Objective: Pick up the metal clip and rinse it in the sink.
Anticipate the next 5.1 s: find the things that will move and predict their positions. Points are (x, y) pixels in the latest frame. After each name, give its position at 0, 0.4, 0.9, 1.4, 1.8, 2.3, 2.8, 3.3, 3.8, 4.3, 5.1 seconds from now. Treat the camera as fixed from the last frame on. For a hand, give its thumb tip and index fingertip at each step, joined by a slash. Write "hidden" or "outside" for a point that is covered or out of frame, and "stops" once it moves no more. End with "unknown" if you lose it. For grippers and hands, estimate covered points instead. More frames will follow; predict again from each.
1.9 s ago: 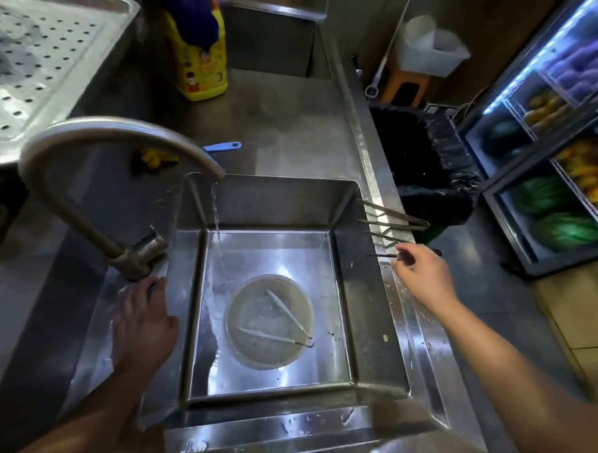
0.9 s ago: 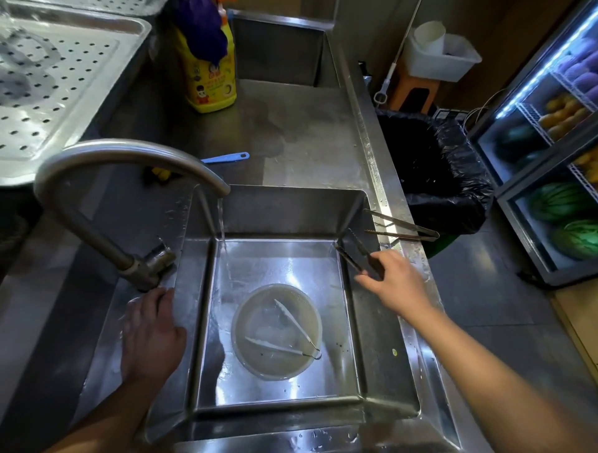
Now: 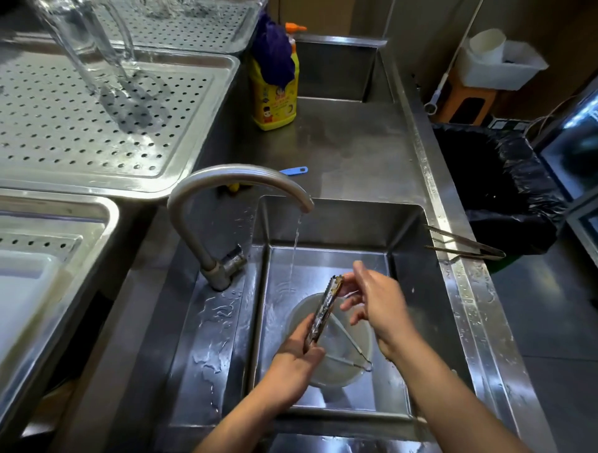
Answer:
metal tongs: (323, 313) (321, 303) (316, 284) (301, 283) (295, 277) (286, 275) (292, 272) (286, 273) (309, 280) (313, 273) (317, 279)
left hand: (319, 349)/(324, 312) (321, 338)/(332, 303) (318, 313)/(327, 284) (304, 310)/(307, 282) (297, 306)/(301, 283) (297, 299)/(302, 272) (298, 300)/(303, 268) (299, 297)/(306, 284) (306, 274)/(304, 288) (297, 245)/(304, 251) (302, 249)/(308, 253)
right hand: (354, 264)/(342, 283) (332, 272)/(332, 287) (309, 273)/(318, 274) (295, 266)/(302, 273) (294, 244)/(297, 258) (279, 268)/(288, 273) (285, 249)/(296, 255) (288, 280)/(286, 279) (307, 277)/(302, 282) (310, 280)/(307, 286) (314, 282)/(311, 293)

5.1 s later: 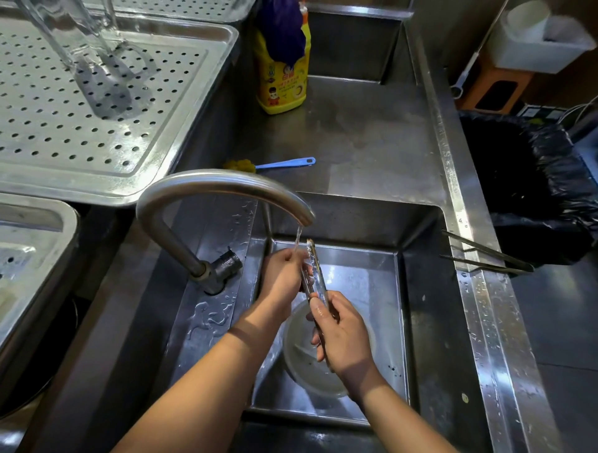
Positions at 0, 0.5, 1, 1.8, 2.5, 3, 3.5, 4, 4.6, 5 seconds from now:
metal tongs: (318, 292) (319, 307) (318, 295) (306, 281) (299, 282) (290, 276) (290, 282) (285, 290) (308, 292) (311, 300)
left hand: (303, 255)/(309, 261) (319, 278)/(323, 268) (317, 268)/(326, 264) (298, 284)/(316, 281) (292, 291)/(302, 280) (282, 292)/(295, 300) (284, 298)/(294, 302) (290, 306)/(296, 294) (306, 292)/(318, 316) (301, 248)/(308, 261)
right hand: (313, 298)/(310, 310) (314, 292)/(304, 302) (314, 277)/(303, 290) (317, 248)/(311, 256) (311, 248)/(308, 262) (285, 269)/(289, 276) (295, 253)/(300, 264) (286, 264)/(292, 274) (298, 298)/(296, 296) (309, 305)/(302, 326)

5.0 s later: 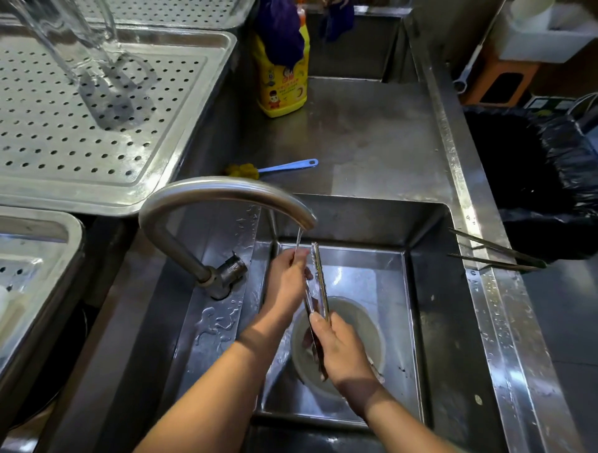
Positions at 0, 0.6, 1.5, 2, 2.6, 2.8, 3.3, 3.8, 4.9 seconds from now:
metal tongs: (317, 304) (317, 305) (327, 315) (331, 315) (322, 308) (308, 287) (296, 264) (291, 253) (291, 257)
left hand: (305, 251)/(313, 264) (299, 267)/(310, 274) (305, 269)/(313, 269) (300, 266)/(305, 271) (292, 254)/(302, 259) (292, 259)/(293, 249) (295, 221)/(292, 224) (286, 224)/(296, 224) (290, 222)/(297, 226)
right hand: (314, 309)/(308, 330) (333, 310)/(325, 347) (343, 305)/(320, 337) (353, 294)/(318, 319) (335, 288)/(310, 311) (307, 266)/(294, 287) (305, 239)/(284, 252) (288, 273)/(292, 257) (298, 239)/(283, 264)

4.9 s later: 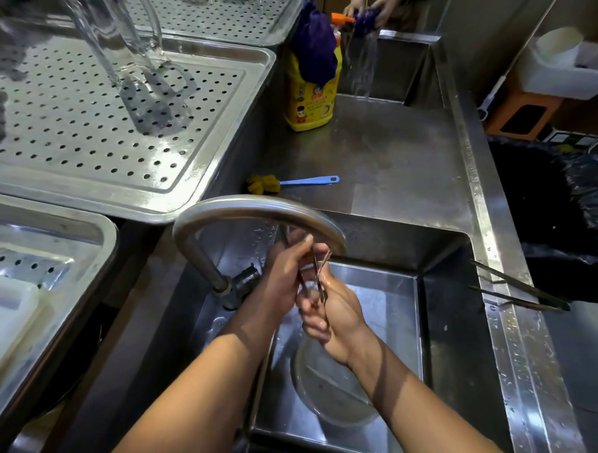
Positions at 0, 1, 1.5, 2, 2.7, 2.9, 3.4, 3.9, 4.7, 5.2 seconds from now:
metal tongs: (311, 276) (332, 326) (349, 359) (339, 371) (343, 376) stops
metal tongs: (520, 290) (520, 290) (520, 290) (520, 290) (511, 293) (503, 290) (481, 286) (377, 370) (317, 358) (309, 335)
left hand: (313, 239)/(318, 243) (250, 363)/(254, 326) (245, 366)/(252, 324) (244, 365)/(251, 321) (247, 366)/(248, 325) (248, 364)/(249, 324) (245, 364)/(245, 322) (270, 379)/(268, 334) (306, 398)/(319, 353) (302, 374)/(312, 335)
right hand: (321, 258)/(303, 283) (340, 322)/(322, 332) (351, 370)/(357, 375) (350, 381)/(351, 371) (495, 312)/(510, 287) (490, 313)/(514, 278) (480, 304)/(502, 296) (360, 374)/(373, 378) (320, 338)/(319, 336) (316, 294)/(313, 308)

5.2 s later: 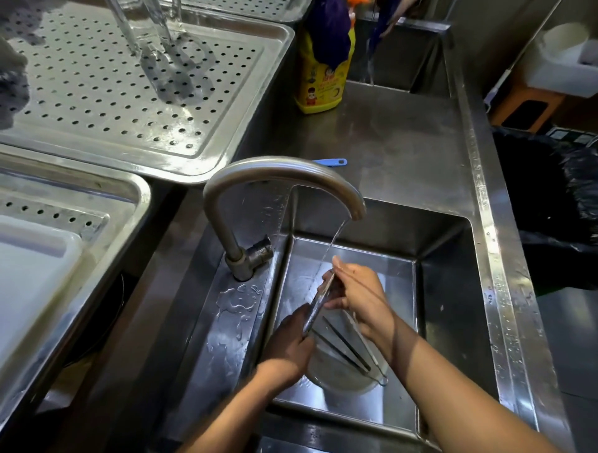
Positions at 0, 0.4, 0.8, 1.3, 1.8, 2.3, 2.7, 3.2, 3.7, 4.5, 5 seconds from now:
metal tongs: (319, 304) (316, 283) (314, 282) (318, 283) (314, 283) (309, 276) (317, 272) (322, 290) (340, 305) (319, 297) (322, 264)
left hand: (312, 338)/(320, 304) (315, 317)/(323, 286) (317, 312)/(323, 282) (313, 319)/(313, 285) (306, 318)/(307, 283) (299, 305)/(296, 266) (308, 304)/(312, 272) (321, 279)/(331, 300) (334, 256)/(340, 264) (320, 265)/(341, 285) (322, 265)/(333, 262)
right hand: (327, 266)/(324, 278) (314, 256)/(317, 261) (310, 279)/(312, 268) (325, 249)/(325, 256) (314, 264)/(320, 261) (316, 255)/(322, 253) (320, 246)/(325, 250) (343, 269)/(346, 270) (343, 277)/(336, 282) (335, 251)/(327, 257) (335, 238)/(328, 254)

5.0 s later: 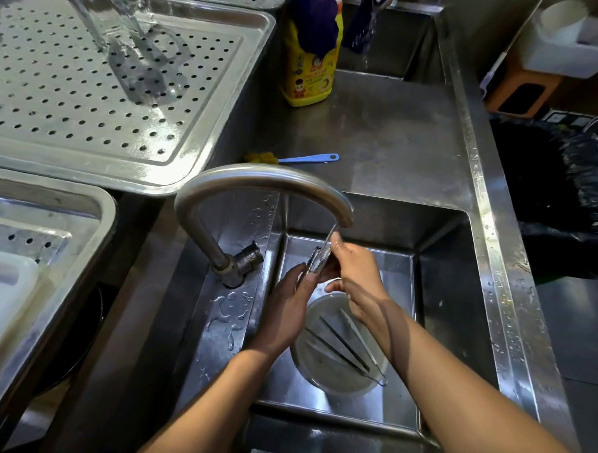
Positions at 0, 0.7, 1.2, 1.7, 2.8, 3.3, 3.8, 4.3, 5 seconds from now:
metal tongs: (313, 269) (307, 272) (300, 280) (296, 284) (298, 277) (301, 288) (304, 280) (308, 282) (328, 294)
left hand: (313, 270)/(325, 267) (314, 284)/(310, 275) (293, 291)/(299, 284) (287, 306)/(294, 273) (308, 298)/(315, 282) (310, 298)/(315, 285) (300, 302)/(304, 266) (309, 310)/(315, 282) (327, 257)/(341, 262)
right hand: (326, 241)/(320, 257) (327, 254)/(322, 249) (315, 262)/(307, 259) (311, 269)/(302, 269) (302, 250)/(297, 253) (313, 269)/(307, 261) (311, 250)/(303, 258) (316, 256)/(307, 268) (318, 237)/(309, 231)

